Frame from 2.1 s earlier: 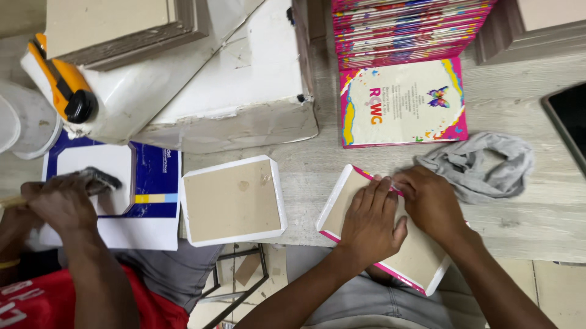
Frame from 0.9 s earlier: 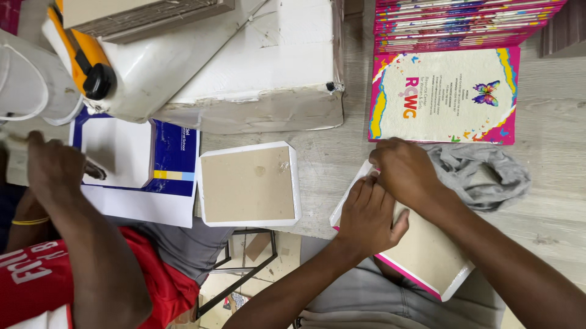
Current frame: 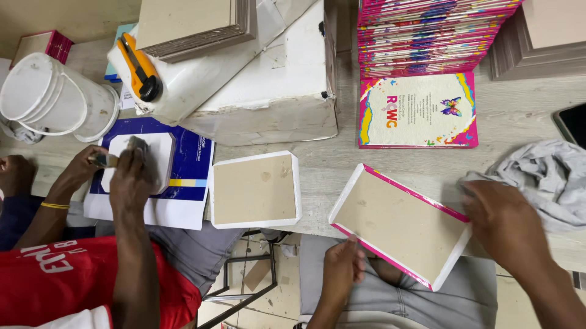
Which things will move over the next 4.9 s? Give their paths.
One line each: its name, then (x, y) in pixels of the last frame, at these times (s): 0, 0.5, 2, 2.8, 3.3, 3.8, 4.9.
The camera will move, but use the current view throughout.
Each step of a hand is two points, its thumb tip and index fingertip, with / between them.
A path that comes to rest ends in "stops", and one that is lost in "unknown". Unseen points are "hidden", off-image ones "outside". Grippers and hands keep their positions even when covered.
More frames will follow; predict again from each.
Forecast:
cardboard cover with pink and white paper edges: (401, 227) (399, 237) (443, 268) (413, 243) (388, 264) (389, 273) (375, 252)
left hand: (353, 235)/(362, 256) (371, 257)/(368, 266) (397, 221)/(401, 232) (358, 221)/(375, 226) (387, 239)/(386, 241) (397, 245)/(390, 247) (343, 192)/(341, 207)
right hand: (468, 202)/(467, 186) (380, 182)/(385, 198) (400, 227)/(422, 245) (487, 190)/(465, 203) (395, 244)/(391, 241) (415, 249)/(413, 246) (463, 224)/(431, 223)

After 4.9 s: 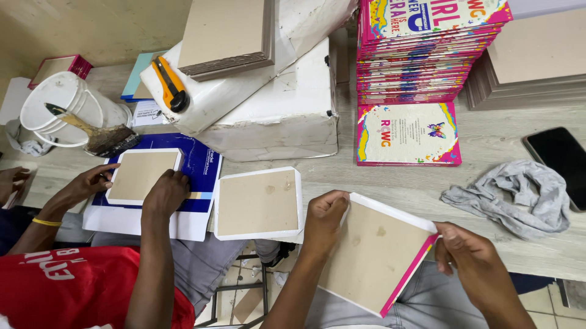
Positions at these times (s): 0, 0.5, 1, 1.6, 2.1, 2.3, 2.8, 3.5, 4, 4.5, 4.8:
cardboard cover with pink and white paper edges: (374, 256) (390, 242) (387, 248) (395, 234) (396, 236) (395, 238) (365, 232) (359, 229) (358, 229) (363, 237) (382, 234)
crumpled grey cloth: (515, 198) (515, 198) (515, 198) (515, 198) (515, 198) (515, 198) (515, 198) (447, 182) (458, 195) (507, 177) (507, 177)
left hand: (344, 200)/(342, 213) (339, 204)/(347, 200) (348, 205)/(349, 197) (367, 183)/(376, 179) (394, 207)/(387, 180) (392, 206)/(396, 181) (374, 220)/(397, 200) (372, 217)/(383, 210) (369, 210)/(377, 207) (381, 209)/(365, 185) (383, 213)/(377, 215)
right hand: (449, 228)/(422, 231) (447, 212)/(431, 211) (439, 223)/(429, 232) (432, 186)/(426, 186) (421, 212)/(417, 193) (407, 213)/(415, 188) (444, 234)/(447, 215) (408, 214)/(399, 217) (426, 240)/(418, 231) (391, 204)/(400, 195) (401, 206)/(399, 220)

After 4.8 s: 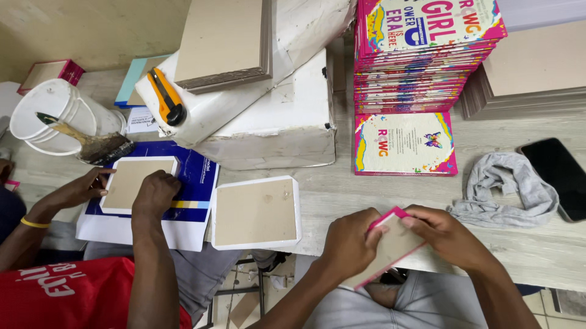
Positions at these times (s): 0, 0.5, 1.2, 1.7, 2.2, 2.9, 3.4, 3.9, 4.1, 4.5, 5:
cardboard cover with pink and white paper edges: (383, 249) (400, 260) (418, 267) (411, 255) (380, 228) (384, 289) (384, 290) (377, 298) (378, 294) (369, 258) (405, 268)
left hand: (384, 227)/(378, 229) (403, 267)/(411, 272) (413, 262)/(410, 267) (375, 210)/(361, 237) (311, 194)/(329, 199) (392, 263)/(383, 265) (390, 257)/(388, 260) (385, 246)/(392, 248) (382, 237)/(362, 255) (331, 209)/(318, 234) (383, 231)/(371, 201)
right hand: (402, 220)/(400, 234) (451, 263)/(422, 257) (433, 259)/(419, 258) (473, 211)/(457, 216) (437, 262)/(421, 268) (396, 264)/(391, 267) (403, 259)/(405, 261) (397, 253)/(391, 248) (400, 258)/(385, 245) (410, 255)/(411, 264) (426, 241)/(423, 245)

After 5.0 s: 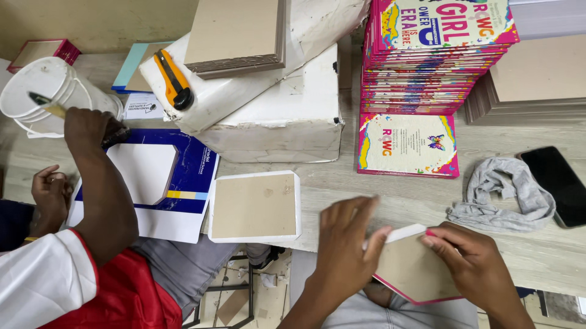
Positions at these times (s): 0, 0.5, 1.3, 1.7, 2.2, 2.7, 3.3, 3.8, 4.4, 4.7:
cardboard cover with pink and white paper edges: (407, 267) (445, 294) (429, 300) (401, 280) (384, 287) (378, 257) (356, 237) (354, 238) (353, 239) (357, 243)
crumpled grey cloth: (504, 196) (504, 196) (504, 196) (504, 196) (504, 196) (504, 196) (504, 196) (433, 205) (425, 195) (485, 217)
left hand: (388, 229)/(378, 199) (412, 244)/(408, 249) (368, 247)/(413, 260) (356, 238)/(360, 260) (351, 246)/(368, 243) (388, 220)/(371, 190) (371, 224)/(388, 206) (364, 226)/(378, 215) (364, 229)/(376, 217) (372, 219)/(362, 198)
right hand: (427, 241)/(424, 245) (421, 253)/(413, 257) (449, 267)/(447, 279) (449, 238)/(443, 241) (417, 244)/(413, 252) (390, 233)/(410, 213) (407, 245)/(404, 233) (389, 214)/(376, 213) (375, 200)/(370, 202) (440, 241)/(431, 232)

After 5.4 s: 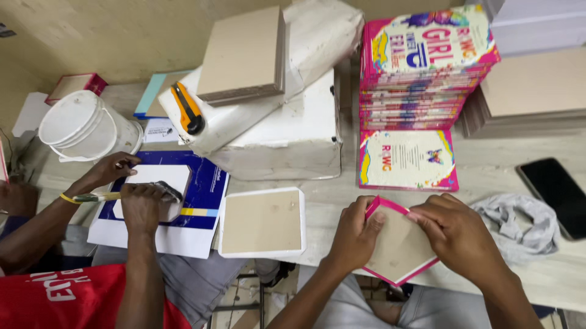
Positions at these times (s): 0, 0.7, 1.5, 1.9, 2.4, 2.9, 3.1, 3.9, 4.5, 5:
cardboard cover with pink and white paper edges: (399, 242) (407, 243) (379, 252) (438, 192) (413, 170) (409, 158) stops
cardboard cover with white paper flaps: (262, 222) (262, 222) (262, 222) (263, 224) (264, 223) (264, 235) (296, 241) (388, 252) (385, 251) (383, 260)
crumpled grey cloth: (515, 227) (515, 227) (515, 227) (515, 227) (515, 227) (515, 227) (519, 220) (515, 219) (515, 219) (440, 207)
left hand: (382, 213)/(381, 204) (371, 227)/(399, 232) (315, 219)/(329, 208) (255, 248)/(238, 250) (244, 248)/(230, 250) (246, 266)/(235, 275) (268, 268)/(250, 256) (360, 217)/(363, 207) (387, 232)/(398, 209) (383, 238)/(392, 228)
right hand: (413, 216)/(407, 216) (435, 253)/(430, 249) (432, 277)/(419, 290) (448, 234)/(445, 247) (377, 203)/(376, 198) (410, 207)/(399, 202) (487, 202)/(476, 210) (415, 244)/(411, 222) (414, 249)/(423, 230) (399, 218)/(390, 222)

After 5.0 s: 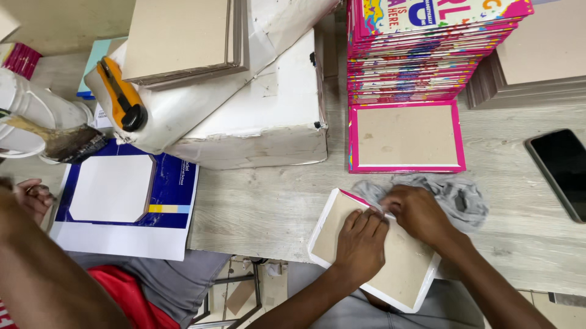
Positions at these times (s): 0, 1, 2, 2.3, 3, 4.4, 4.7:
cardboard cover with white paper flaps: (375, 249) (370, 250) (378, 258) (371, 248) (391, 248) (381, 244) (381, 253)
crumpled grey cloth: (440, 196) (477, 210) (555, 225) (539, 220) (539, 220) (447, 201) (510, 239)
left hand: (376, 234)/(385, 223) (381, 236)/(361, 200) (369, 281)/(374, 297) (372, 275)/(372, 275) (347, 212)/(352, 205) (403, 244)/(401, 235) (401, 248)/(403, 209)
right hand: (393, 206)/(383, 211) (428, 228)/(419, 237) (510, 209)/(514, 211) (410, 221)/(412, 216) (421, 228)/(419, 206) (413, 224)/(411, 231) (510, 264)/(504, 270)

